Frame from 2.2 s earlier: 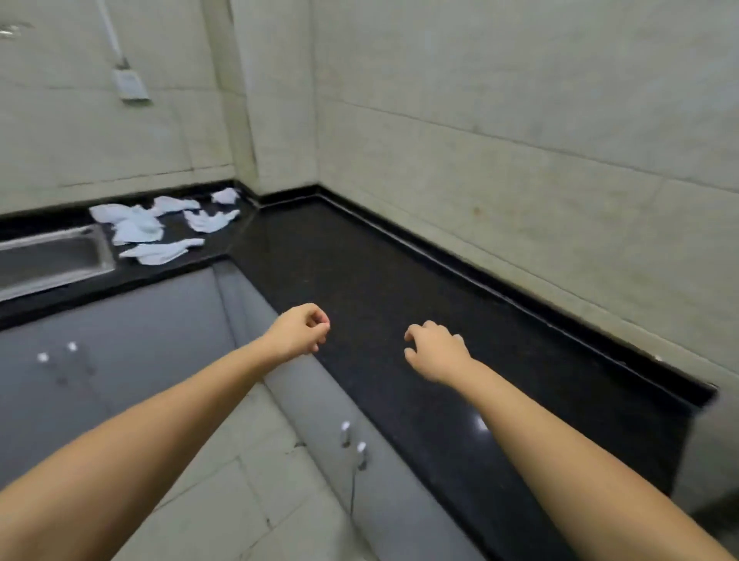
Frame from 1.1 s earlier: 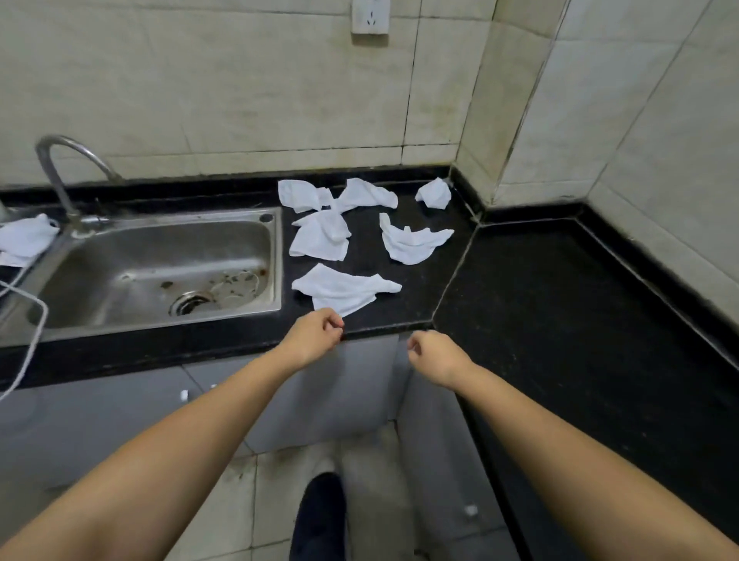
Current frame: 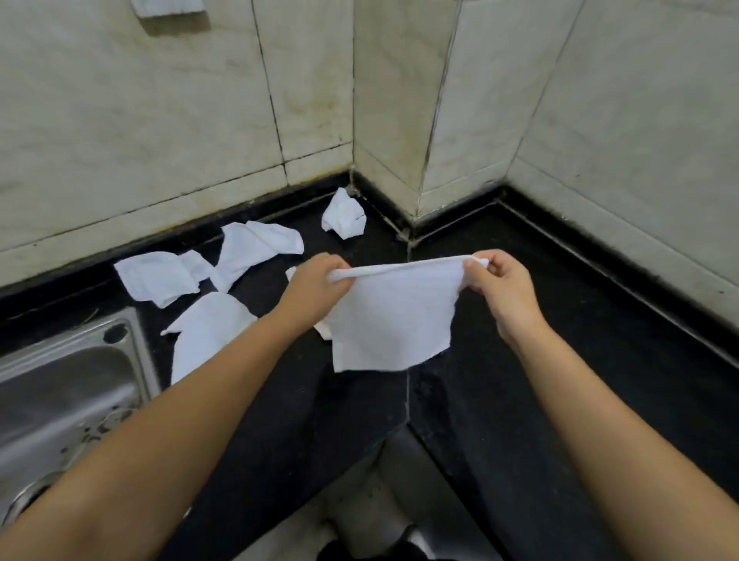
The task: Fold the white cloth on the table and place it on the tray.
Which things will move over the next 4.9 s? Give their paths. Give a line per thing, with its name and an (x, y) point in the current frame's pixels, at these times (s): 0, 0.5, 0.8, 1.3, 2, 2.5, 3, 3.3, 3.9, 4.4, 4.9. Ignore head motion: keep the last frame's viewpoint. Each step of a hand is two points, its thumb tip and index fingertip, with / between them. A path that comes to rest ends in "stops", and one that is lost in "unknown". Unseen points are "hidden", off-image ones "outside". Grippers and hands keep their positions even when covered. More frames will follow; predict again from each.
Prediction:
white cloth: (393, 315) (455, 377) (460, 387) (445, 375) (465, 324) (493, 360) (482, 378) (476, 380) (507, 380) outside hidden
left hand: (349, 275)/(350, 281) (410, 416)/(402, 420) (407, 376)/(397, 386) (404, 359)/(383, 341) (426, 294)/(421, 276) (472, 392)/(476, 390) (464, 346)/(465, 344) (458, 351)/(440, 339) (487, 362)/(486, 353) outside unknown
right hand: (465, 262)/(464, 263) (530, 427)/(533, 431) (526, 395)/(525, 398) (490, 350)/(486, 329) (468, 277)/(461, 269) (527, 395)/(524, 390) (509, 357)/(514, 362) (502, 363)/(516, 355) (531, 388)/(524, 381) outside unknown

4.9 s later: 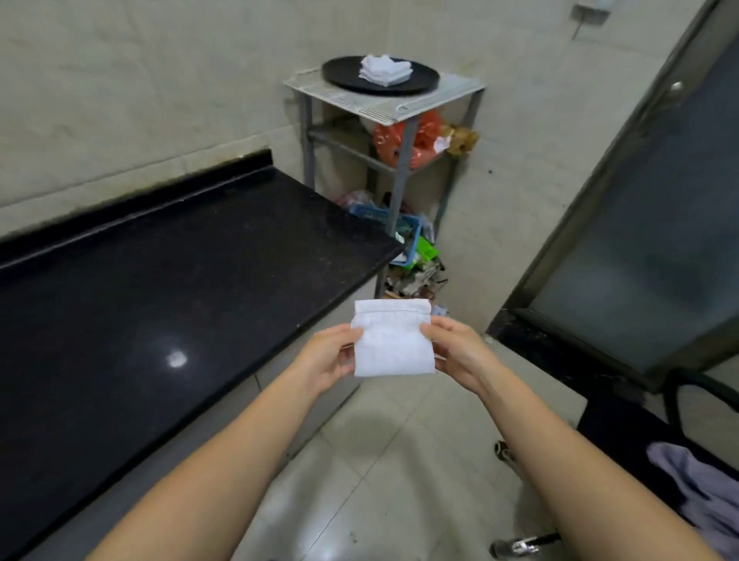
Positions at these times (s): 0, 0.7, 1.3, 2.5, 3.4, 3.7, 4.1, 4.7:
white cloth: (394, 338) (442, 116) (387, 55) hidden hidden hidden hidden hidden
left hand: (363, 338)/(368, 329) (421, 110)/(426, 109) (375, 54)/(376, 53) (271, 375)/(277, 377) outside unknown
right hand: (419, 329)/(413, 324) (459, 111)/(456, 106) (393, 48)/(388, 48) (275, 298)/(260, 308) outside outside unknown

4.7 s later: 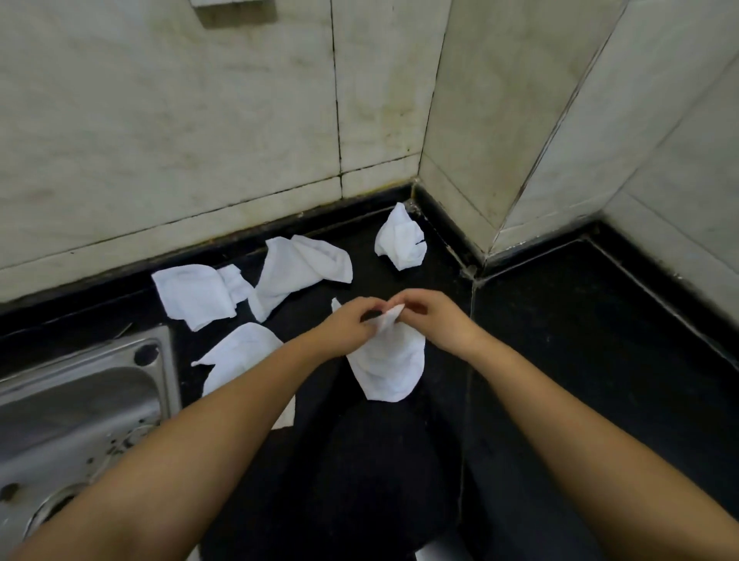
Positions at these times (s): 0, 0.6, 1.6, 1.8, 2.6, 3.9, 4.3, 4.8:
white cloth: (387, 353) (445, 297) (398, 382) (395, 383) (399, 347) (385, 383) (384, 382) (523, 450)
left hand: (379, 320)/(393, 318) (360, 280)/(358, 303) (340, 354)/(339, 363) (341, 358)/(330, 348) (348, 321)/(342, 331) (360, 353)/(352, 356) (362, 370)/(348, 362) (491, 419)/(503, 432)
right hand: (395, 312)/(382, 315) (505, 227)/(495, 234) (460, 353)/(460, 360) (454, 352)/(456, 338) (382, 291)/(381, 288) (405, 348)/(402, 337) (402, 370)/(410, 369) (557, 453)/(550, 449)

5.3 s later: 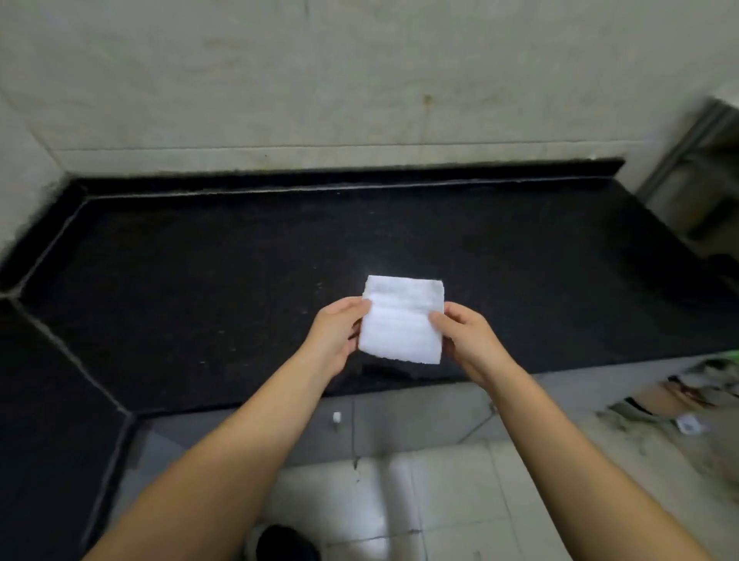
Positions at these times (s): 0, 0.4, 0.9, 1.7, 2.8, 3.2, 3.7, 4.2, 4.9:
white cloth: (402, 319) outside outside outside hidden hidden hidden hidden hidden
left hand: (370, 305)/(377, 304) (713, 341)/(723, 343) outside outside (648, 320)/(642, 325) (476, 480)/(465, 482) outside outside outside
right hand: (431, 317)/(420, 316) outside outside outside (665, 264)/(639, 264) (484, 387)/(462, 389) (240, 441)/(235, 451) outside outside

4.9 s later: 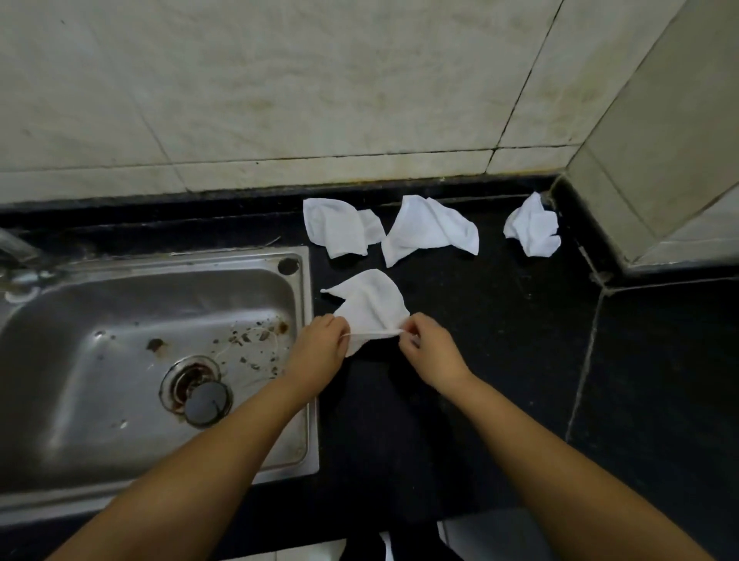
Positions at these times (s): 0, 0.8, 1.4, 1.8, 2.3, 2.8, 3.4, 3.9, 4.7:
white cloth: (369, 308) (541, 266) (494, 383) (476, 373) (478, 368) (510, 281) (473, 361) (463, 357) outside
left hand: (345, 334)/(343, 336) (460, 244)/(466, 247) (431, 351)/(435, 358) (428, 357)/(401, 330) (428, 354)/(421, 356) (473, 295)/(475, 290) (447, 335)/(449, 335) (445, 343)/(421, 332) (645, 535)/(645, 531)
right hand: (402, 334)/(402, 336) (656, 250)/(643, 249) (563, 369)/(555, 372) (494, 339)/(485, 314) (442, 321)/(439, 314) (537, 281)/(537, 283) (502, 344)/(499, 351) (482, 341)/(496, 335) outside

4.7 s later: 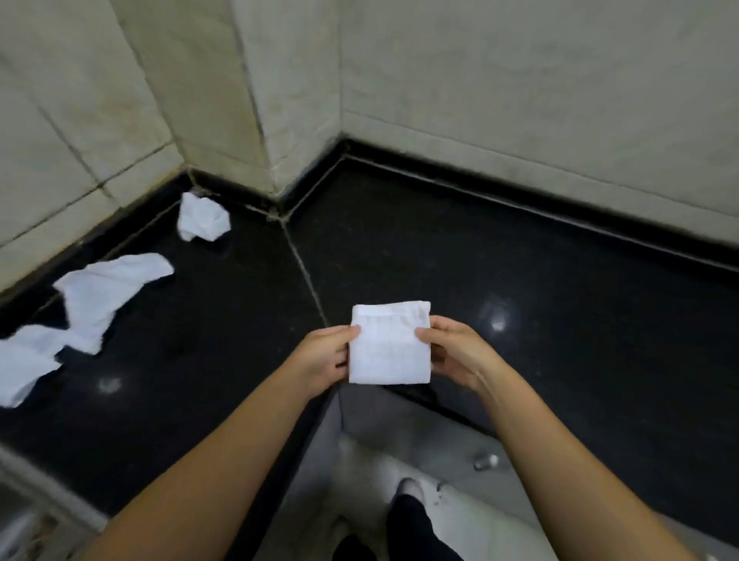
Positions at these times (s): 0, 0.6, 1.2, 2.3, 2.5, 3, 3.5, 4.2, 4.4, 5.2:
white cloth: (390, 344) outside outside outside outside hidden hidden hidden hidden hidden
left hand: (362, 331)/(367, 329) outside outside outside outside outside outside (439, 486)/(428, 480) (330, 425)/(330, 420) (212, 238)/(211, 232)
right hand: (416, 332)/(405, 324) outside outside outside outside outside outside (490, 399)/(471, 395) (390, 358)/(378, 357) (232, 225)/(223, 218)

